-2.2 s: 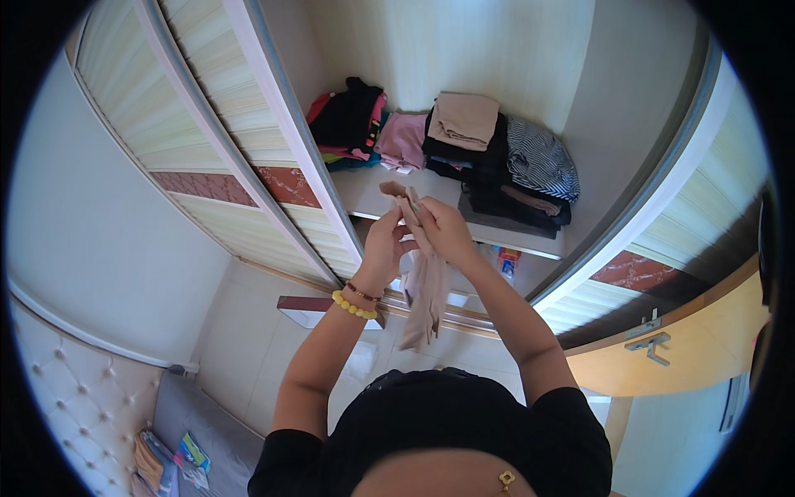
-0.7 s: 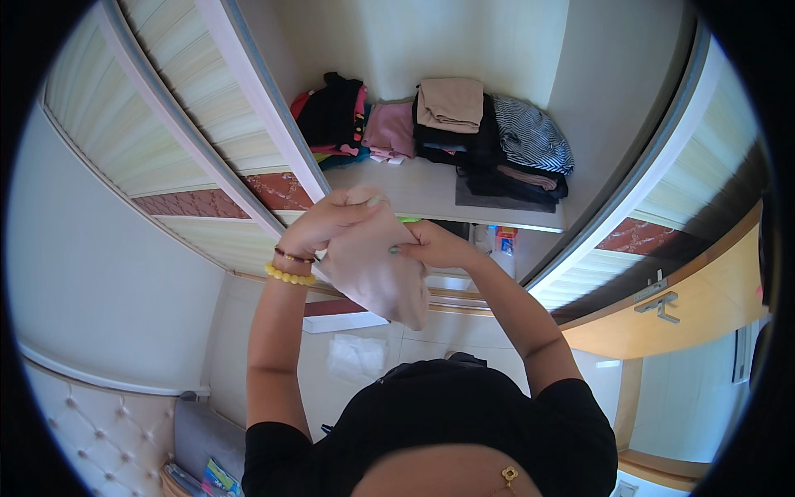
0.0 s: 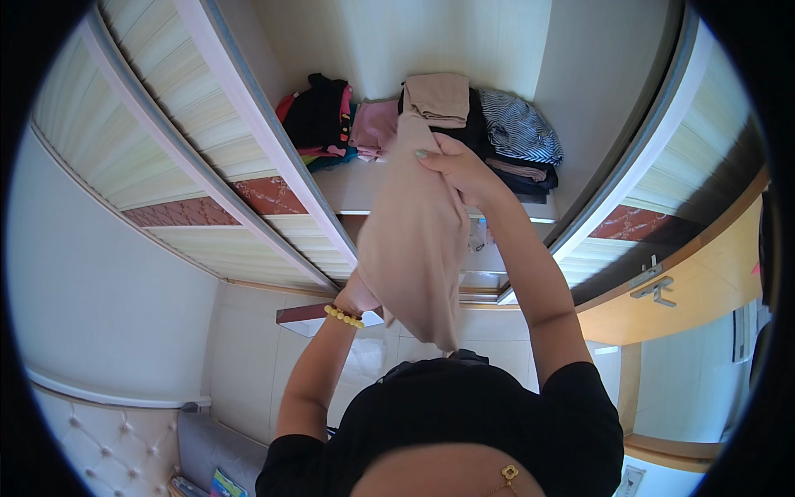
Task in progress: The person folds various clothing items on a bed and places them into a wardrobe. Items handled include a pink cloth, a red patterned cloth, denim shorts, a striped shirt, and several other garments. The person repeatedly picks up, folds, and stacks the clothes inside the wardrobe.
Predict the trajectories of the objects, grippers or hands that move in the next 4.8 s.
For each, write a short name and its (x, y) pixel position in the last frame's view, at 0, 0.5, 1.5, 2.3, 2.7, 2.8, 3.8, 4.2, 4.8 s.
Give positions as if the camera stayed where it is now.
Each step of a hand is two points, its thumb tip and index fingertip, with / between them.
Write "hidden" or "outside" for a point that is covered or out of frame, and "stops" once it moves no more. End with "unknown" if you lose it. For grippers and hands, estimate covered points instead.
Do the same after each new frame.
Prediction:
beige garment: (414, 236) (422, 196) (409, 279) (403, 309) (382, 221) (379, 227) (424, 109) (440, 90) (432, 105)
left hand: (393, 245)/(413, 232) (395, 239)/(399, 232) (392, 276)/(397, 249) (381, 291)/(387, 279) (376, 275)/(394, 285) (384, 267)/(401, 270) (351, 269)/(365, 269) (374, 257)/(384, 257) (361, 299)/(367, 296)
right hand: (417, 155)/(410, 145) (434, 144)/(427, 130) (434, 253)/(428, 240) (410, 295)/(401, 276) (409, 239)/(402, 224) (399, 264)/(391, 247) (437, 90)/(430, 76) (440, 132)/(435, 111) (427, 98)/(432, 87)

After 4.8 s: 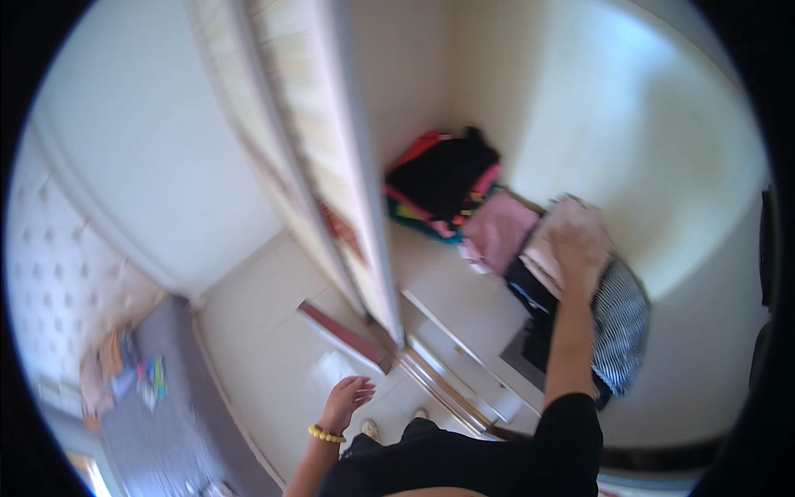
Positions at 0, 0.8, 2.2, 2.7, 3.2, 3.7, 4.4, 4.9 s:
brown knit garment: hidden outside outside outside hidden outside hidden (125, 490)
left hand: (359, 381)/(368, 381) (232, 487)/(239, 484) outside outside outside unknown
right hand: (567, 233)/(579, 225) (275, 444)/(268, 439) (197, 494)/(209, 492) outside unknown

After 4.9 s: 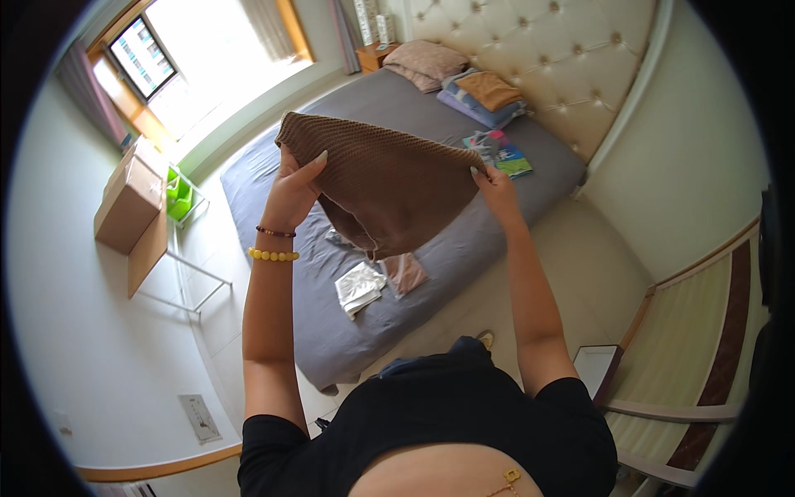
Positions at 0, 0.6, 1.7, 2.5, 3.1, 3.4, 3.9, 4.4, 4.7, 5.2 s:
brown knit garment: (385, 180) (532, 173) (539, 181) (565, 154) (513, 215) (537, 204) (572, 203) (629, 284) (638, 400) outside
left hand: (320, 157)/(313, 122) (521, 121)/(528, 114) (501, 128)/(500, 120) (518, 80)/(523, 83) (506, 180)/(505, 171) (506, 167)/(505, 157) (549, 163)/(555, 147) (613, 206)/(620, 197) (666, 315)/(674, 308) outside
right hand: (476, 171)/(476, 172) (576, 187)/(548, 189) (600, 189)/(604, 174) (641, 138)/(643, 129) (562, 215)/(565, 205) (585, 214)/(588, 204) (619, 240)/(624, 233) (656, 321)/(657, 316) (635, 433)/(638, 424) outside

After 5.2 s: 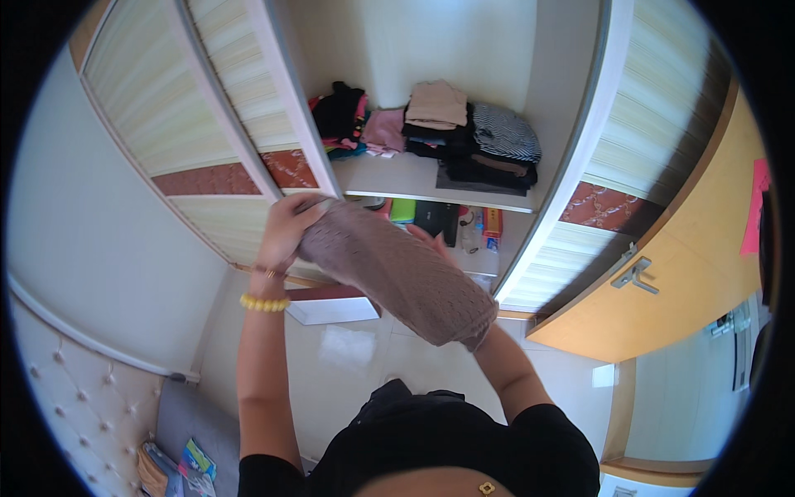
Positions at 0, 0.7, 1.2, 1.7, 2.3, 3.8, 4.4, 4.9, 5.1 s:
brown knit garment: (395, 271) (529, 132) (496, 139) (496, 135) (503, 129) stops
left hand: (323, 208)/(325, 199) (428, 175)/(431, 161) (389, 211)/(389, 207) (423, 203)/(422, 200) (387, 237)/(384, 238) outside outside outside outside
right hand: (446, 247)/(426, 251) (511, 116)/(517, 109) (489, 129)/(498, 126) (490, 124)/(499, 117) (459, 121)/(458, 113) (307, 474)/(309, 473) outside/(312, 491) outside outside

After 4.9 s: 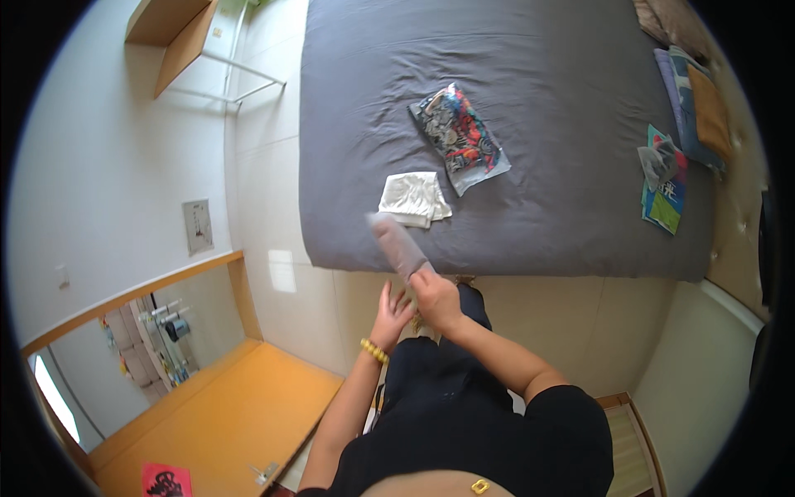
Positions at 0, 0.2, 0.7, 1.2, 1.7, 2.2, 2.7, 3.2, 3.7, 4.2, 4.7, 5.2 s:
pinkish-brown garment in plastic bag: (400, 246) (377, 281) (358, 301) (357, 312) (359, 345) (371, 342) (382, 308) (266, 370) (336, 466) outside outside outside
folded white garment: (414, 198) (414, 198) (414, 198) (414, 198) (414, 200) (384, 205) (343, 335) (320, 386) (325, 445) (355, 480) outside outside
left hand: (408, 308)/(399, 290) (376, 290)/(379, 285) (358, 312)/(354, 295) (356, 324)/(354, 310) (353, 358)/(355, 348) (364, 350)/(368, 340) (340, 331)/(345, 312) (298, 396)/(300, 374) (343, 453)/(342, 446) outside/(424, 496) outside outside
right hand: (421, 288)/(420, 282) (398, 329)/(389, 316) (411, 287)/(411, 271) (402, 302)/(392, 293) (444, 209)/(458, 197) (393, 216)/(388, 206) (386, 364)/(367, 357) (323, 385)/(323, 366) (315, 452)/(304, 447) (346, 492)/(341, 492) outside outside

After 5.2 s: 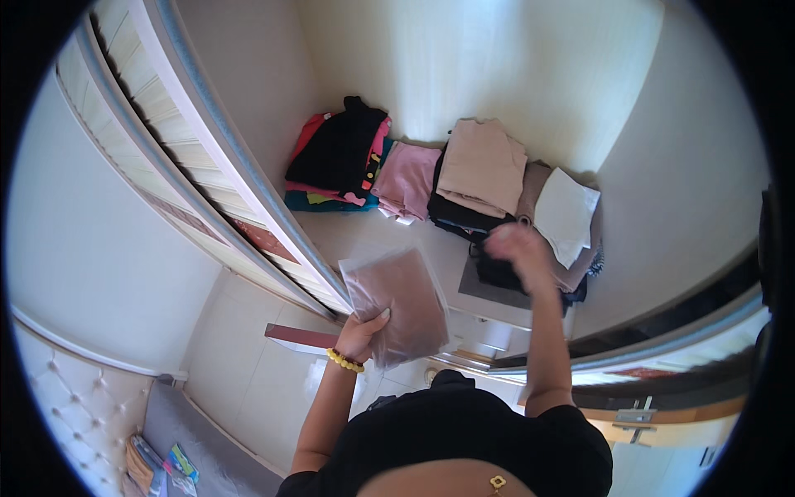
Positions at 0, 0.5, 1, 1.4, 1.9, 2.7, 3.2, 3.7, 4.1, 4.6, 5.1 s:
pinkish-brown garment in plastic bag: (396, 304) (392, 177) (404, 183) (404, 183) hidden hidden hidden hidden hidden hidden hidden
dark garment in frosted bag: (181, 482) (181, 482) (181, 482) (181, 482) (181, 482) (181, 482) (181, 482) (181, 482) (182, 471) outside outside
left hand: (387, 316)/(388, 299) (348, 308)/(349, 296) (329, 400)/(331, 392) (299, 469)/(297, 461) outside outside outside (226, 491)/(232, 491) (226, 485)/(232, 484) (214, 494)/outside outside
right hand: (505, 241)/(505, 228) (417, 168)/(421, 154) (368, 301)/(361, 287) (335, 430)/(327, 428) (278, 486)/(275, 484) (226, 469)/(229, 468) (209, 452)/(213, 451) (195, 448)/(199, 443) (191, 464)/(194, 457) (202, 489)/(208, 488) (188, 436)/(197, 433)

